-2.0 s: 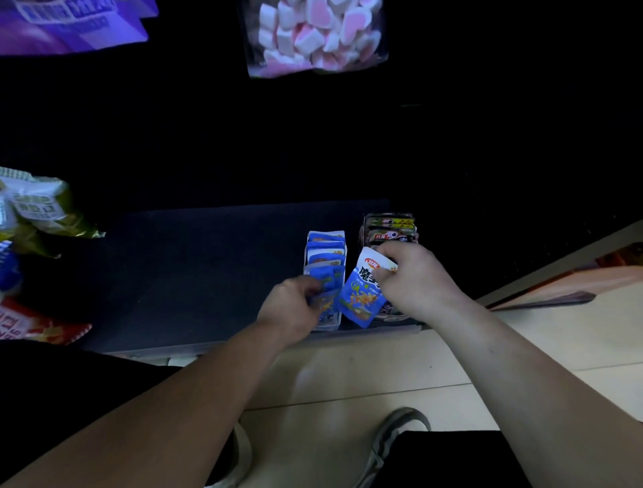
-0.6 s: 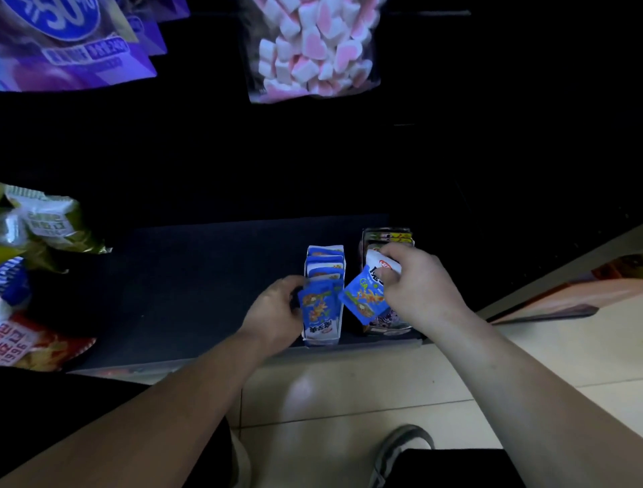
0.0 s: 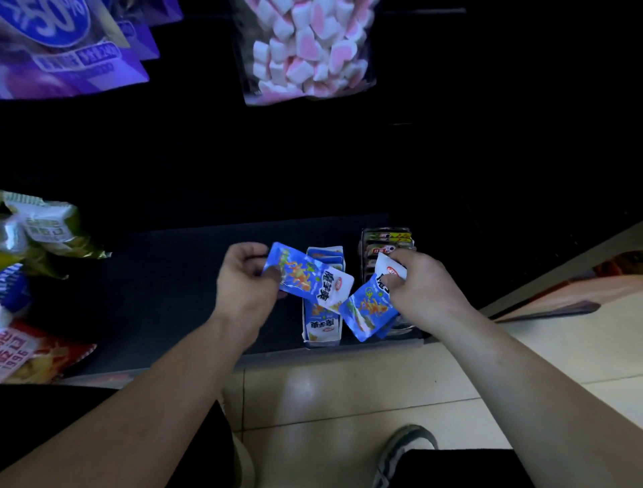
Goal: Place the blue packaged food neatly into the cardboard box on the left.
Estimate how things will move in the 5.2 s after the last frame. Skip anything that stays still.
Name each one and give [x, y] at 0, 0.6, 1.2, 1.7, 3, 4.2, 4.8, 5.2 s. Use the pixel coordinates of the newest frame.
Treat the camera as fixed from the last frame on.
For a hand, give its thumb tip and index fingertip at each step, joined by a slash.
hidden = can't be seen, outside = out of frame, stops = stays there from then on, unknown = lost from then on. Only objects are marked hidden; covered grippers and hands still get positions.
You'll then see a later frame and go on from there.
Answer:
blue snack packet: [374, 299] [360, 282] [358, 289] [321, 303] [333, 314] [317, 322] hidden hidden
blue snack packet: [307, 277] [331, 265] [351, 283] [319, 300] [332, 315] [316, 324] hidden hidden
left hand: [273, 271]/[268, 258] [322, 289]/[310, 269] [279, 301]/[285, 285] [307, 340]/[318, 321] [314, 371]/[338, 330] [292, 348]/[302, 327] [320, 343]/[322, 332] [315, 325]/[320, 323]
right hand: [389, 271]/[383, 266] [386, 241]/[373, 240] [368, 263]/[366, 247] [329, 280]/[316, 274] [334, 305]/[325, 294] [321, 317]/[307, 303] [350, 298]/[331, 290] [331, 295]/[331, 284]

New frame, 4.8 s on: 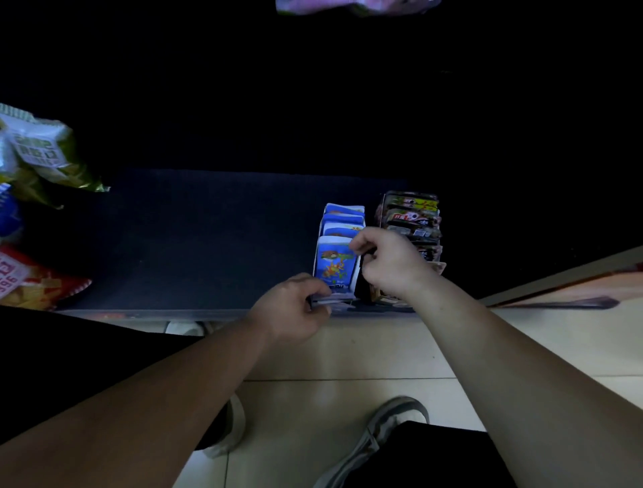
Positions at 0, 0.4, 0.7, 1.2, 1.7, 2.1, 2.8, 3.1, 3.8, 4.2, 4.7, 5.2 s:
blue snack packet: [336, 266] [334, 266] [333, 266] [333, 259] [350, 227] [340, 259] [337, 267] [336, 268] [340, 264] hidden hidden hidden
blue snack packet: hidden hidden hidden hidden hidden hidden hidden hidden hidden [342, 253] [337, 257] [330, 246]
left hand: [327, 306]/[330, 296] [325, 287]/[329, 286] [327, 281]/[320, 299] [322, 262]/[325, 255] [326, 278]/[331, 275] [319, 288]/[327, 285] [322, 281]/[318, 279] [329, 282]/[329, 290] [327, 269]/[323, 242] [324, 286]/[337, 281] [320, 276]/[323, 266] [315, 246]/[320, 244]
right hand: [365, 263]/[346, 252] [344, 258]/[345, 246] [345, 261]/[348, 255] [343, 244]/[352, 244] [366, 215]/[375, 218] [341, 238]/[341, 245] [357, 252]/[345, 243] [346, 255]/[342, 252] [350, 252]/[348, 264] [358, 239]/[349, 230] [348, 252]/[344, 241] [341, 253]/[343, 239]

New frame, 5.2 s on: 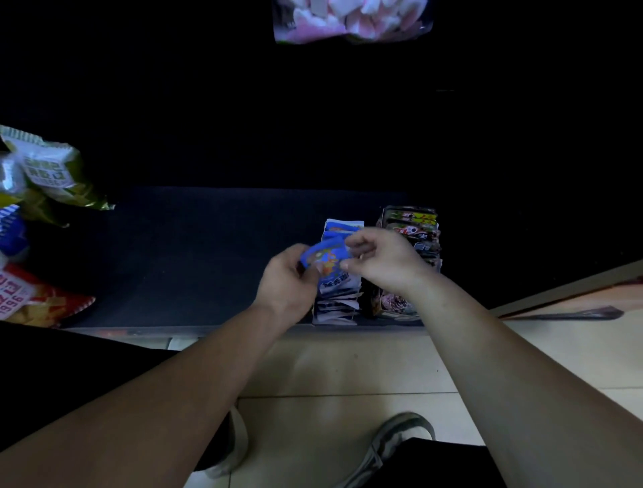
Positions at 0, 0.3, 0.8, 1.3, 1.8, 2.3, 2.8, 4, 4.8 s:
blue snack packet: [330, 262] [326, 246] [343, 262] [341, 259] [339, 264] [336, 269] [339, 270] hidden hidden
left hand: [315, 262]/[320, 260] [305, 253]/[307, 248] [331, 292]/[333, 291] [330, 283]/[340, 270] [329, 285]/[333, 279] [332, 286]/[329, 253] [331, 285]/[329, 252] [322, 285]/[335, 285] [339, 263]/[341, 256]
right hand: [341, 268]/[343, 254] [357, 241]/[361, 247] [350, 248]/[345, 250] [364, 248]/[351, 233] [350, 248]/[353, 236] [349, 255]/[351, 251] [354, 249]/[352, 251] [336, 266]/[342, 258] [354, 247]/[356, 247]

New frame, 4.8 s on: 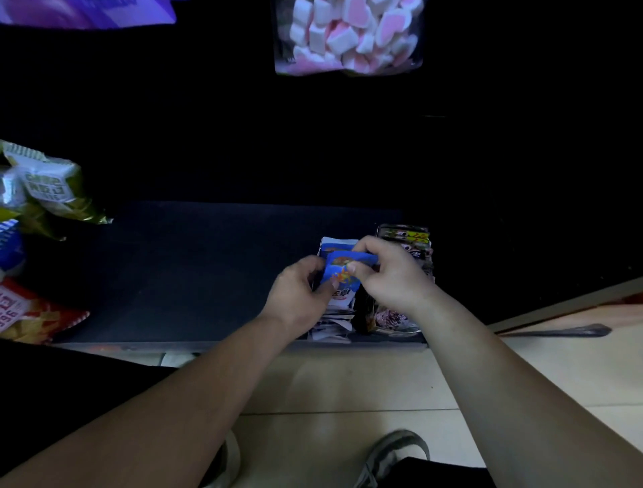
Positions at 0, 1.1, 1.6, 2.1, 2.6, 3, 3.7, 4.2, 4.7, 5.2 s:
bunch of blue snack packets: [344, 277] [307, 255] [350, 257] [340, 279] [336, 274] [336, 283] hidden hidden hidden hidden
blue snack packet: hidden hidden hidden hidden hidden hidden [327, 264] [335, 271] stops
left hand: [334, 281]/[336, 273] [310, 259]/[310, 256] [313, 283]/[300, 275] [327, 299]/[326, 282] [322, 291]/[325, 268] [326, 288]/[328, 268] [307, 257]/[309, 259] [310, 261]/[323, 259] [310, 267]/[316, 258] [316, 292]/[326, 295]
right hand: [349, 265]/[351, 266] [336, 264]/[345, 260] [378, 236]/[380, 230] [363, 264]/[347, 252] [356, 271]/[348, 260] [346, 266]/[348, 258] [344, 276]/[343, 274] [351, 258]/[350, 258] [358, 248]/[360, 244] [357, 268]/[347, 261]

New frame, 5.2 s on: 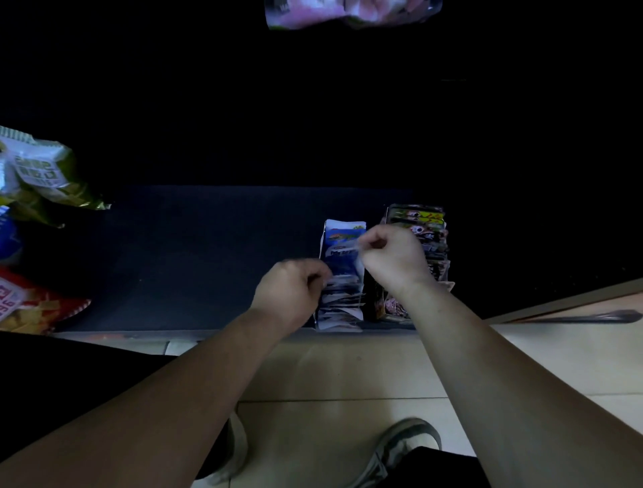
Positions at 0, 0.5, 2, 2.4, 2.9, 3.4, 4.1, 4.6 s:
blue snack packet: hidden hidden hidden [341, 239] [339, 246] [351, 227] [341, 218] [368, 228]
left hand: [321, 278]/[332, 282] [325, 279]/[333, 272] [322, 238]/[329, 223] [320, 263]/[332, 250] [307, 258]/[318, 248] [313, 254]/[314, 233] [335, 233]/[340, 238] [314, 254]/[317, 242]
right hand: [365, 252]/[354, 245] [353, 238]/[348, 241] [353, 233]/[355, 224] [359, 235]/[356, 216] [347, 238]/[354, 238] [369, 208]/[367, 213] [365, 240]/[369, 241] [370, 210]/[365, 212]

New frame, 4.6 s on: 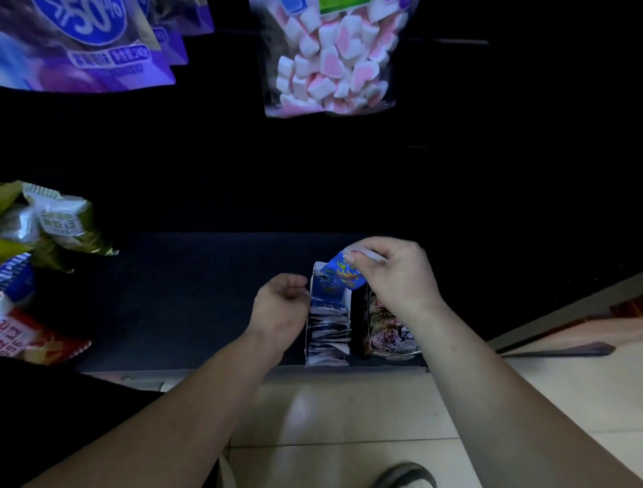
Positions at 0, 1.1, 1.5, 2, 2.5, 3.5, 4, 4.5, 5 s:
blue snack packet: [349, 268] [329, 285] hidden hidden hidden hidden hidden hidden hidden
left hand: [304, 292]/[306, 281] [313, 301]/[324, 281] [311, 299]/[322, 284] [326, 276]/[308, 241] [312, 264]/[317, 241] [330, 376]/[313, 292] [319, 313]/[284, 279] [322, 339]/[320, 305] [323, 342]/[315, 299]
right hand: [350, 253]/[346, 255] [351, 264]/[346, 260] [352, 260]/[345, 261] [354, 231]/[349, 234] [345, 242]/[343, 236] [359, 272]/[359, 260] [337, 302]/[354, 256] [327, 296]/[342, 248] [345, 288]/[379, 252]

